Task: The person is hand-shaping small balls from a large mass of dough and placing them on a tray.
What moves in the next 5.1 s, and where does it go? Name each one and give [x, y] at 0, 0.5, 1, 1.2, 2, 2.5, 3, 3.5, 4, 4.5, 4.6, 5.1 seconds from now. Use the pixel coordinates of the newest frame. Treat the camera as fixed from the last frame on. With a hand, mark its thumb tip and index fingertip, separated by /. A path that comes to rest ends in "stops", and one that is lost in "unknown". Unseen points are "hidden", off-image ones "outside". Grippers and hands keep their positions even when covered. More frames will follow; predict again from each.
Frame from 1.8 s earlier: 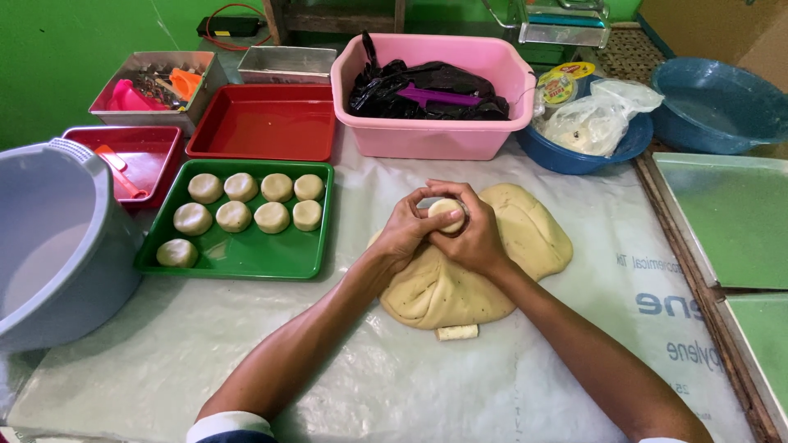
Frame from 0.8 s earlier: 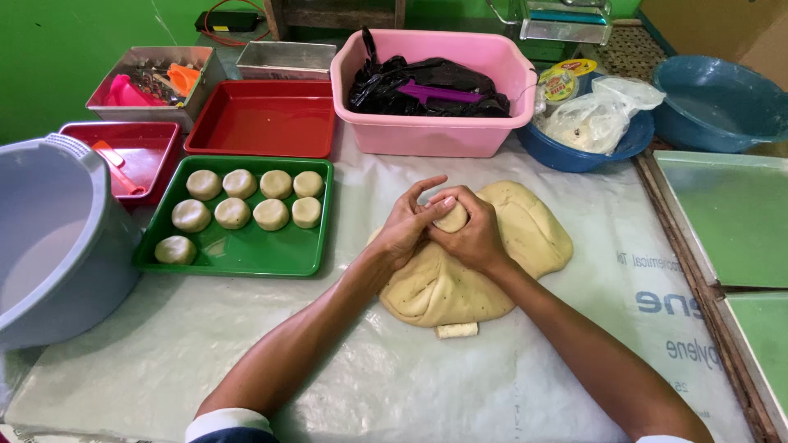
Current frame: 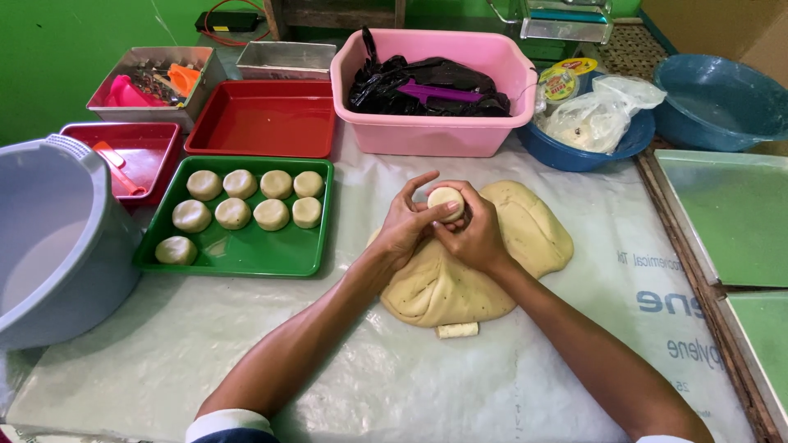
left hand: [452, 208]/[436, 176] [460, 217]/[446, 179] [461, 226]/[447, 178] [463, 226]/[452, 182] [455, 208]/[445, 179] [453, 212]/[437, 179] [446, 199]/[444, 178] [443, 196]/[439, 176] [455, 215]/[440, 178] [449, 205]/[442, 179] [449, 206]/[441, 179] [456, 219]/[445, 178]

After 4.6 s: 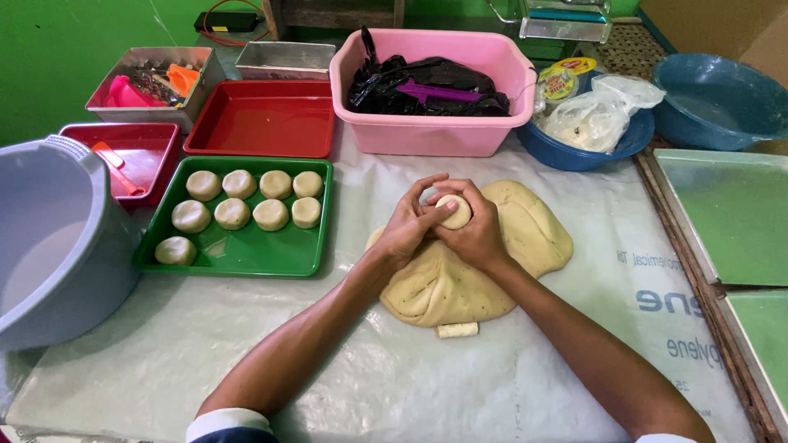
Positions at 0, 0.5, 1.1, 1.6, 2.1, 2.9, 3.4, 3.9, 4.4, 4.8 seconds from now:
round shaped dough ball: [453, 212] [452, 213] [443, 213] [447, 212] [448, 216] [430, 198] [443, 191] [432, 201] [449, 207] [449, 213]
left hand: [450, 205]/[441, 178] [457, 219]/[446, 178] [445, 195]/[441, 177] [456, 213]/[443, 179] [449, 203]/[441, 179] [416, 179]/[423, 167] [425, 175]/[442, 187] [433, 188]/[427, 171] [457, 211]/[442, 174] [456, 211]/[442, 174]
right hand: [429, 218]/[435, 190] [429, 221]/[429, 201] [425, 228]/[424, 188] [429, 216]/[431, 196] [424, 222]/[428, 198] [422, 211]/[433, 191] [440, 203]/[444, 182] [423, 226]/[426, 179] [429, 210]/[441, 181] [427, 216]/[433, 202]

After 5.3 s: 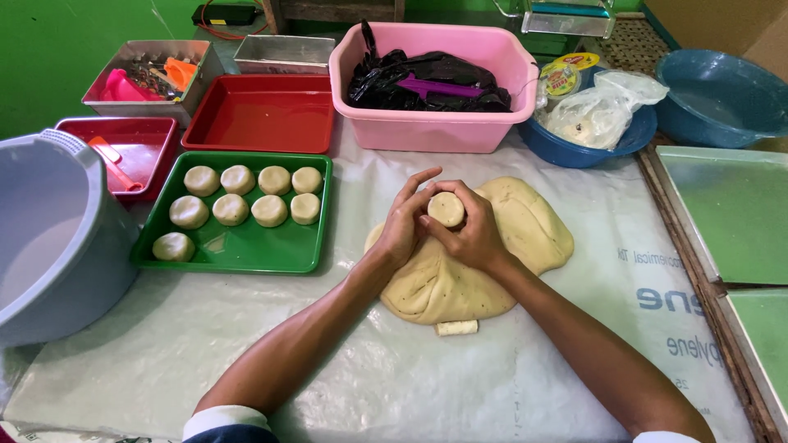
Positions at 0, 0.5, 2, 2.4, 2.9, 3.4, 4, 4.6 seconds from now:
round shaped dough ball: [446, 209] [446, 205] [233, 243] [207, 249] [209, 251] [223, 243] stops
left hand: [430, 185]/[436, 170] [443, 193]/[431, 170] [423, 197]/[426, 199] [431, 209]/[434, 204] [433, 215]/[436, 203] [438, 211]/[437, 202] [442, 188]/[444, 179] [442, 181]/[444, 183]
right hand: [422, 220]/[429, 194] [430, 215]/[437, 187] [216, 273]/[208, 234] [204, 265]/[183, 241] [215, 266]/[187, 243] [234, 262]/[218, 242] [484, 198]/[480, 188] [436, 221]/[452, 221]

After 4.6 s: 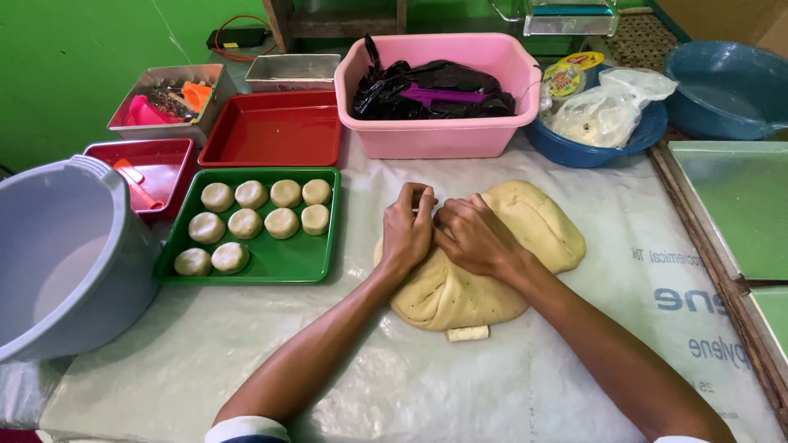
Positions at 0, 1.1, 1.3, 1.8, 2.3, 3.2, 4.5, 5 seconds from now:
small irregular dough lump: hidden hidden hidden hidden hidden [466, 224] [474, 224] [485, 221]
left hand: [429, 192]/[432, 193] [443, 198]/[440, 227] [444, 200]/[442, 228] [451, 206]/[444, 231] [450, 212]/[443, 235] [440, 207]/[445, 223] [461, 243]/[470, 232] [463, 239]/[470, 233]
right hand: [425, 230]/[442, 230] [441, 206]/[451, 234] [450, 199]/[450, 230] [453, 184]/[463, 225] [448, 198]/[455, 226] [458, 239]/[462, 233] [467, 240]/[459, 224] [475, 238]/[482, 229]

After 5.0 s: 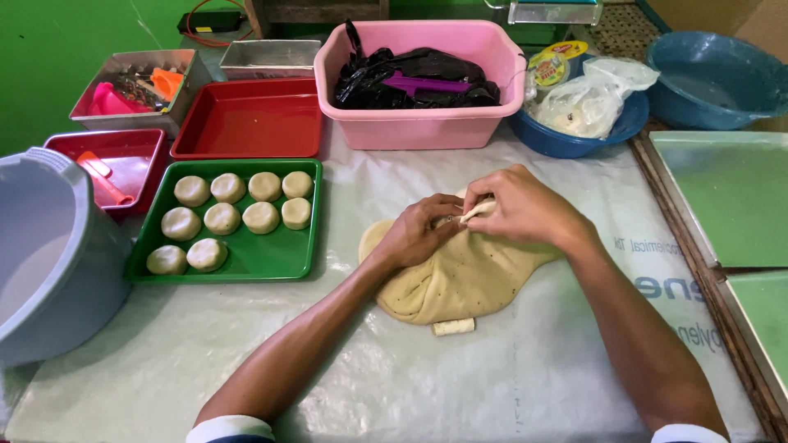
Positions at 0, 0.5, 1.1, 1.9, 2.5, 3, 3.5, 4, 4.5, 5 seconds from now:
small irregular dough lump: [480, 210] [507, 180] [493, 180] [476, 181] [467, 205] [468, 206] [476, 195] [486, 187] [488, 200] [458, 214]
left hand: [457, 229]/[464, 223] [461, 221]/[456, 206] [457, 227]/[450, 208] [457, 230]/[451, 220] [450, 220]/[446, 215] [445, 213]/[443, 207] [448, 207]/[446, 204] [443, 201]/[444, 208] [444, 200]/[445, 210] [433, 192]/[441, 206]
right hand: [470, 228]/[477, 219] [499, 164]/[483, 161] [479, 158]/[489, 199] [457, 168]/[450, 178] [453, 227]/[439, 201] [444, 220]/[454, 220] [451, 205]/[457, 208] [468, 178]/[468, 186] [471, 174]/[461, 187] [437, 215]/[458, 219]

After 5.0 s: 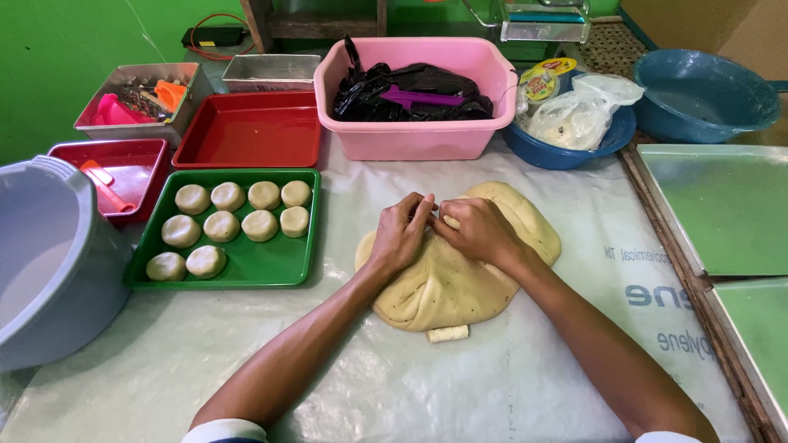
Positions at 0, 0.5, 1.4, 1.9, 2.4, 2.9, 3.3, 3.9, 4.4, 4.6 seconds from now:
small irregular dough lump: [452, 220] [462, 210] [456, 219] [482, 196] [478, 191] [484, 205] [482, 205] [482, 197] stops
left hand: [427, 198]/[435, 212] [431, 200]/[438, 216] [430, 199]/[436, 221] [426, 194]/[437, 216] [429, 198]/[435, 207] [436, 215]/[434, 208] [436, 216]/[434, 208] [435, 208]/[436, 212] stops
right hand: [431, 221]/[451, 225] [436, 206]/[456, 218] [432, 213]/[456, 223] [455, 178]/[471, 210] [478, 170]/[475, 178] [474, 184]/[479, 177] [479, 188]/[473, 169] [473, 162]/[488, 207] [457, 180]/[457, 167] [468, 168]/[456, 164]

